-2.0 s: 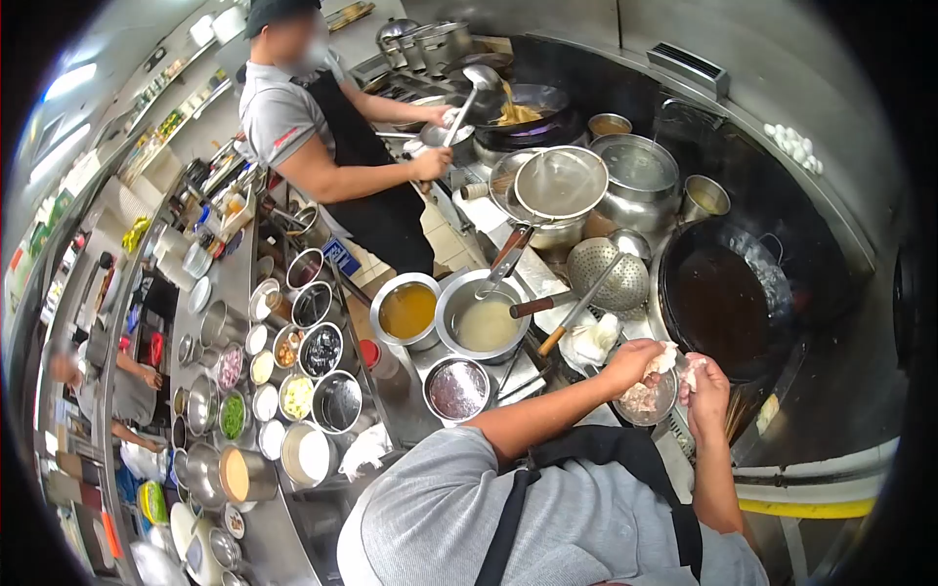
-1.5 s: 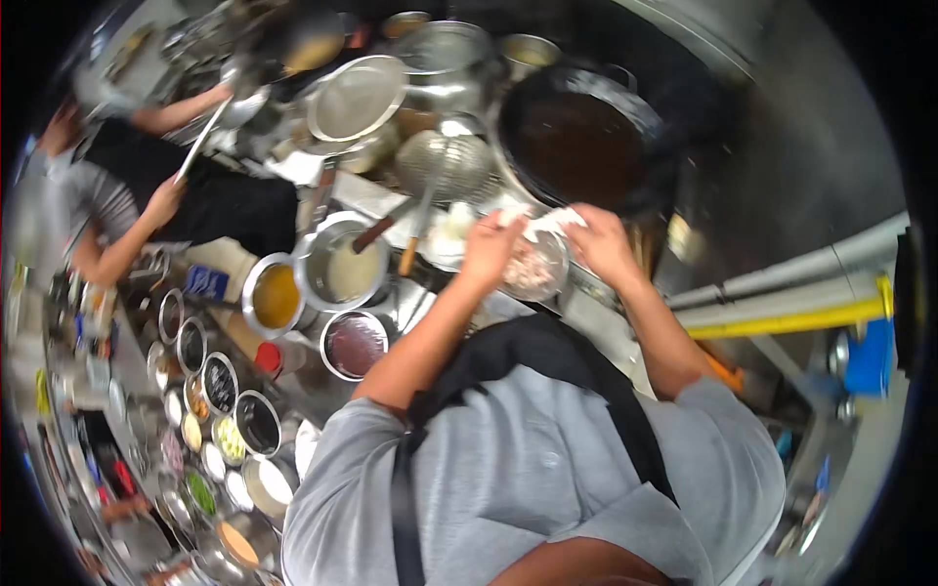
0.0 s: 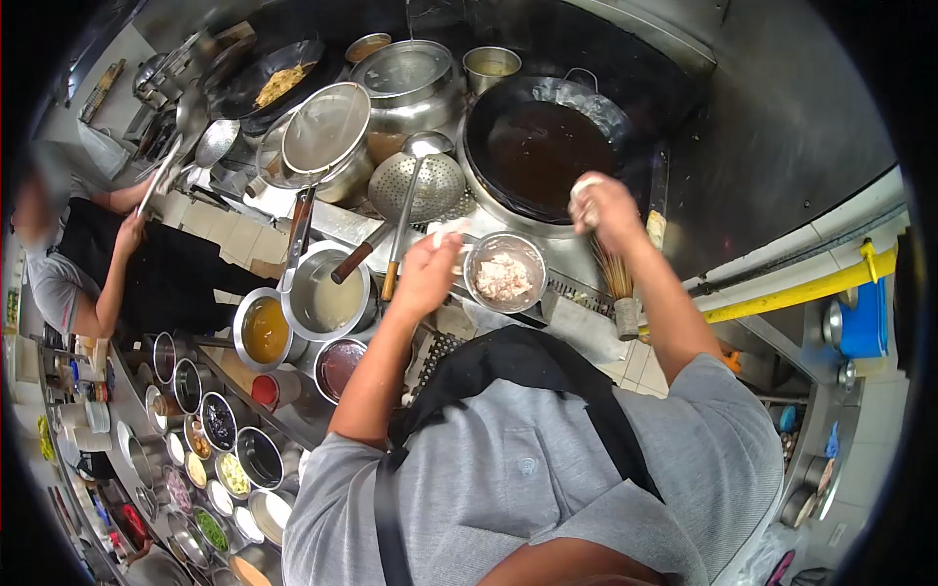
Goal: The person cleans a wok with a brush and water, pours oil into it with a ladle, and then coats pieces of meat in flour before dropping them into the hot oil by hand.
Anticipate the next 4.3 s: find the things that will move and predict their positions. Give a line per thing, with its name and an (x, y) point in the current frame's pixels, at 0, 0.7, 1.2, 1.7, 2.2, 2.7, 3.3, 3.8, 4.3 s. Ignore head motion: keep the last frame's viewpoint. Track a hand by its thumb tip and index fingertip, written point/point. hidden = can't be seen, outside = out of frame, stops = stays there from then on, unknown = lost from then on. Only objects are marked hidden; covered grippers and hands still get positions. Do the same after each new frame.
bunch of flour-coated meat pieces: (503, 277) (503, 277) (503, 277) (496, 272) (502, 278) (502, 278) (502, 278) (513, 264) (510, 243)
flour-coated meat piece: (585, 189) (602, 129) (546, 193) (547, 180) stops
flour-coated meat piece: hidden hidden hidden hidden (570, 130) (524, 164) stops
left hand: (456, 234)/(469, 250) (443, 239)/(452, 253) (444, 284)/(434, 261) (488, 259)/(474, 255) (465, 255)/(457, 262) (444, 285)/(437, 293) (464, 275)/(448, 263) (487, 267)/(486, 252) (507, 248)/(511, 241)
right hand: (578, 191)/(572, 196) (595, 121)/(593, 139) (550, 195)/(551, 185) (506, 272)/(490, 250) (567, 120)/(562, 129) (530, 163)/(530, 159) (519, 252)/(518, 249) (517, 263)/(519, 253) (520, 255)/(516, 235)

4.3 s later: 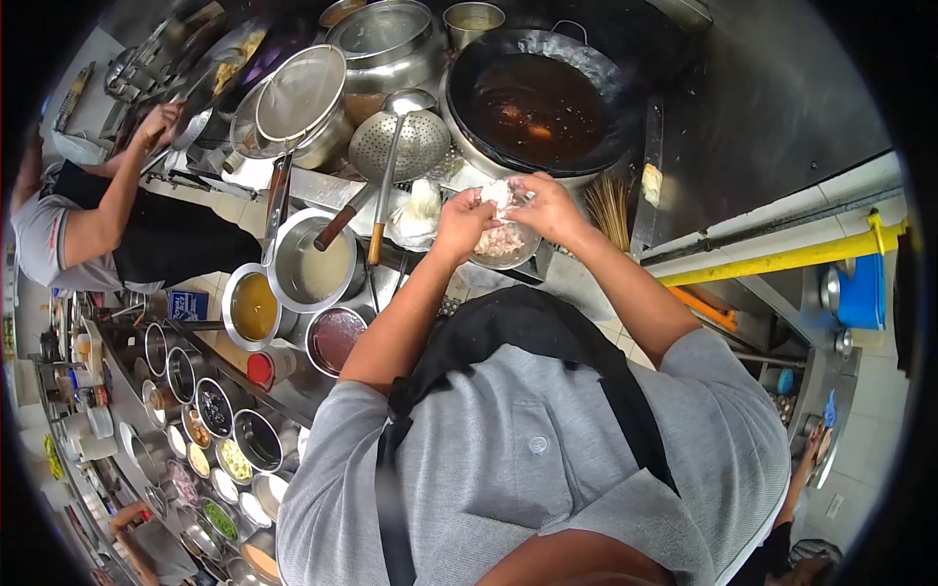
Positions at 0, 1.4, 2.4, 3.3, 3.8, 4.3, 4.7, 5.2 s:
bunch of flour-coated meat pieces: (500, 196) (482, 205) (439, 221) (466, 208) (474, 244) (488, 233) (480, 231) (480, 208)
flour-coated meat piece: hidden hidden hidden hidden (506, 170) (607, 94) (530, 134) (535, 130)
left hand: (496, 202)/(501, 194) (488, 196)/(482, 187) (455, 203)/(456, 210) (463, 211)/(463, 209) (456, 217)/(467, 217) (472, 207)/(484, 217) (465, 214)/(460, 208) (483, 195)/(463, 187)
right hand: (511, 208)/(505, 187) (530, 192)/(514, 183) (550, 111)/(547, 93) (494, 205)/(467, 192) (503, 146)/(483, 154) (627, 54)/(614, 81) (533, 129)/(525, 121) (495, 218)/(471, 191)

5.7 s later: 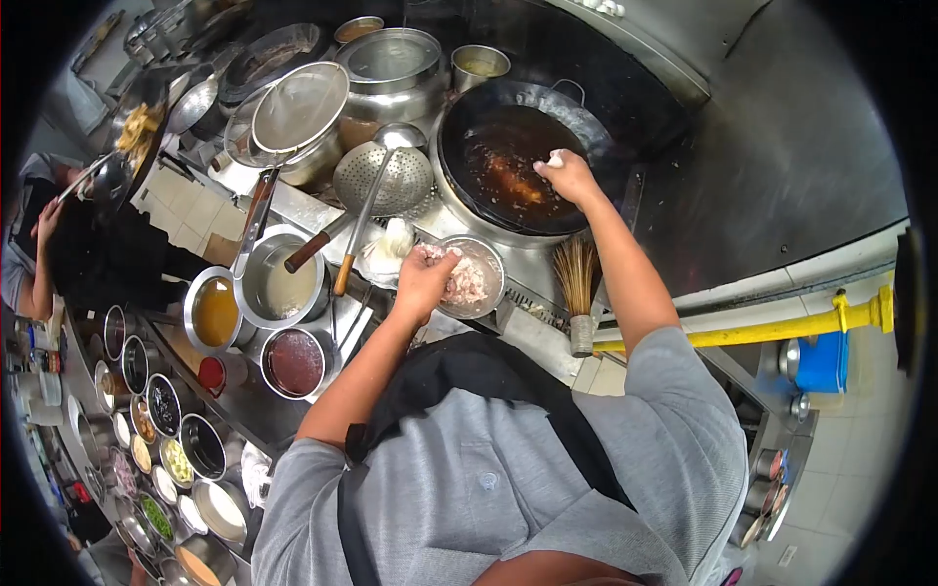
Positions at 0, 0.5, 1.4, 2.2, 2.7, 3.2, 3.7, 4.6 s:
bunch of flour-coated meat pieces: (451, 270) (456, 280) (475, 276) (470, 276) (471, 275) (466, 272) (449, 277) (474, 263)
flour-coated meat piece: (554, 161) (542, 136) hidden hidden hidden hidden hidden hidden
flour-coated meat piece: hidden hidden hidden (501, 236) (551, 208) (547, 160) (543, 151) hidden
left hand: (456, 249)/(448, 252) (418, 266)/(412, 269) (462, 287)/(461, 265) (472, 264)/(465, 257) (468, 263)/(467, 255) (460, 271)/(463, 252) (433, 275)/(435, 258) (462, 264)/(461, 256)
right hand: (542, 158)/(553, 159) (539, 134)/(543, 135) (493, 254)/(490, 256) (498, 242)/(492, 233) (548, 202)/(546, 197) (535, 161)/(544, 158) (539, 151)/(544, 150) (487, 255)/(481, 253)

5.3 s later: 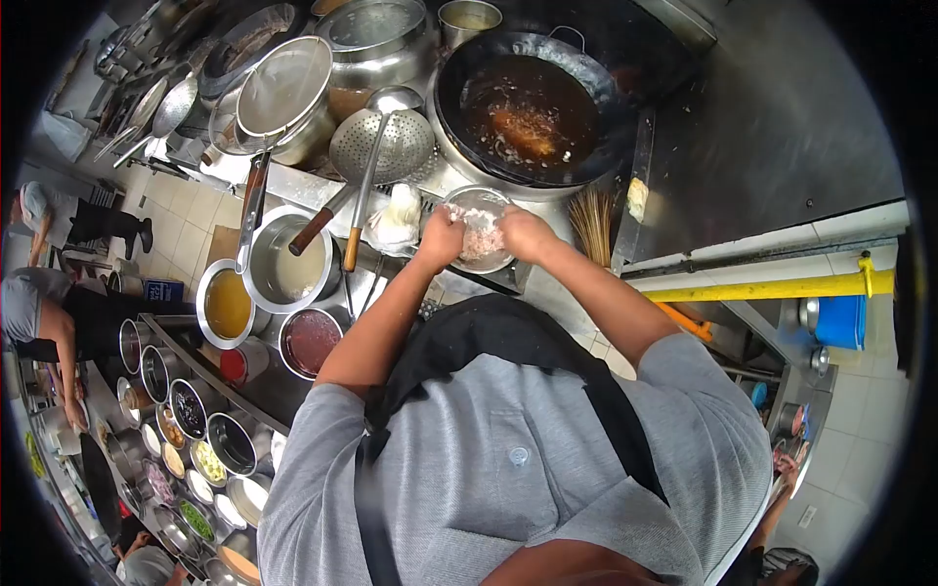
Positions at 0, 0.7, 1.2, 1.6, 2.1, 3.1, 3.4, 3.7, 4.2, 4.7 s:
bunch of flour-coated meat pieces: (478, 230) (486, 233) (482, 238) (480, 237) (483, 237) (498, 233) (486, 224) (480, 223) (476, 227) (474, 231)
flour-coated meat piece: hidden hidden (576, 125) (532, 102) (513, 108) hidden hidden hidden hidden hidden
flour-coated meat piece: hidden hidden hidden hidden hidden hidden hidden hidden (525, 202) (554, 168)
left hand: (460, 221)/(456, 214) (473, 228)/(466, 221) (474, 234)/(465, 222) (474, 242)/(462, 226) (470, 241)/(468, 231) (477, 237)/(480, 229) (483, 229)/(487, 219) (485, 229)/(487, 216) (482, 219)/(481, 209) (484, 227)/(484, 216)
right hand: (507, 235)/(506, 233) (505, 212)/(493, 210) (581, 105)/(574, 125) (525, 113)/(525, 102) (516, 107)/(518, 106) (508, 226)/(503, 228) (495, 215)/(496, 210) (495, 225)/(491, 219) (528, 211)/(518, 192) (555, 167)/(547, 159)

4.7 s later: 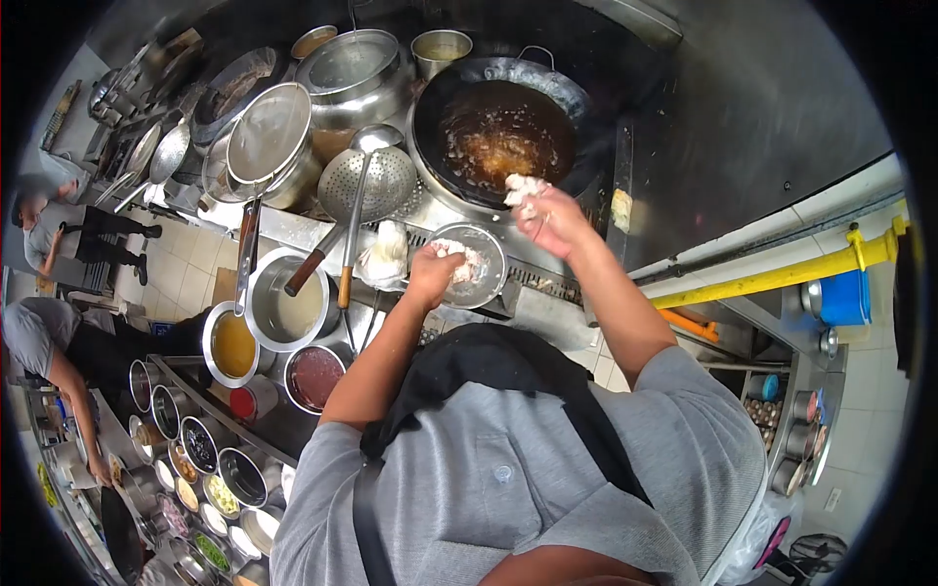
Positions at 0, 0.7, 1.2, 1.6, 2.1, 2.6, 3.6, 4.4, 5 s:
bunch of flour-coated meat pieces: (456, 261) (441, 274) (465, 253) (461, 250) (450, 260) (430, 254) (455, 243) (446, 256) (417, 278)
flour-coated meat piece: (523, 192) (526, 131) hidden hidden hidden hidden hidden hidden hidden
flour-coated meat piece: hidden hidden hidden (500, 227) (530, 191) (516, 85) hidden hidden hidden
flour-coated meat piece: hidden hidden hidden hidden hidden hidden hidden (550, 116) (492, 123)
left hand: (464, 256)/(464, 245) (441, 281)/(444, 265) (470, 244)/(474, 236) (459, 237)/(468, 232) (451, 236)/(454, 235) (453, 250)/(445, 242) (459, 234)/(457, 226) (455, 249)/(456, 239) (424, 283)/(415, 262)
right hand: (523, 190)/(515, 184) (527, 123)/(531, 118) (480, 257)/(461, 237) (501, 228)/(488, 220) (530, 184)/(517, 170) (514, 69)/(512, 93) (473, 244)/(461, 223) (544, 93)/(546, 110) (492, 106)/(495, 88)

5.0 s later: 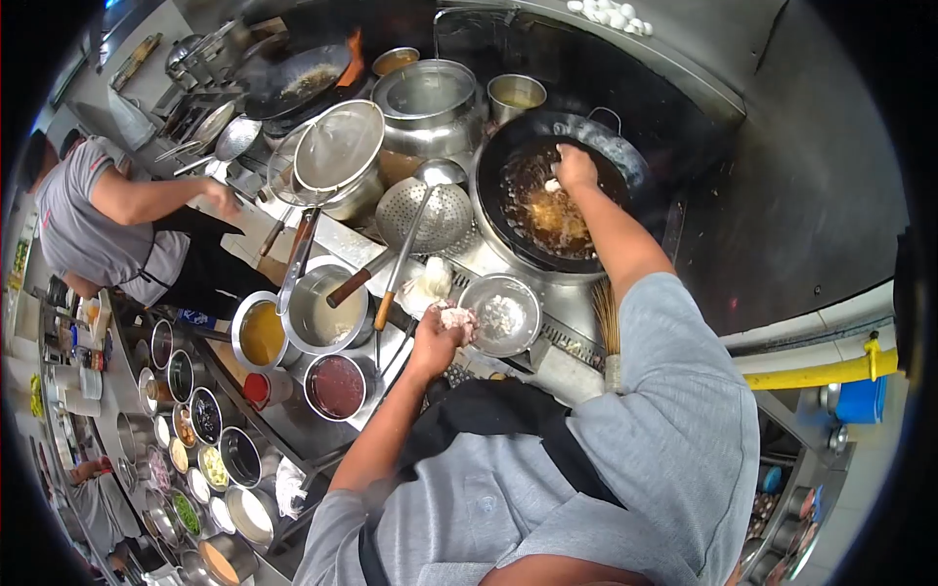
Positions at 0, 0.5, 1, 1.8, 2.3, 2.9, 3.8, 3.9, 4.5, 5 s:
bunch of flour-coated meat pieces: (456, 319) (499, 310) (509, 301) (573, 242) (524, 285) (518, 297) (522, 286) (518, 287) (588, 231) hidden
left hand: (462, 325)/(457, 304) (504, 306)/(511, 283) (510, 312)/(504, 311) (503, 299)/(503, 290) (520, 295)/(521, 286) (514, 307)/(512, 293) (514, 300)/(514, 286) (512, 294)/(512, 285) (498, 281)/(503, 284) (497, 294)/(492, 285)
right hand: (556, 164)/(562, 147) (516, 307)/(498, 294) (512, 312)/(504, 300) (585, 228)/(570, 224) (528, 276)/(523, 271) (518, 295)/(511, 285) (532, 287)/(532, 264) (533, 294)/(531, 269) (608, 205)/(592, 208) (588, 198)/(602, 164)

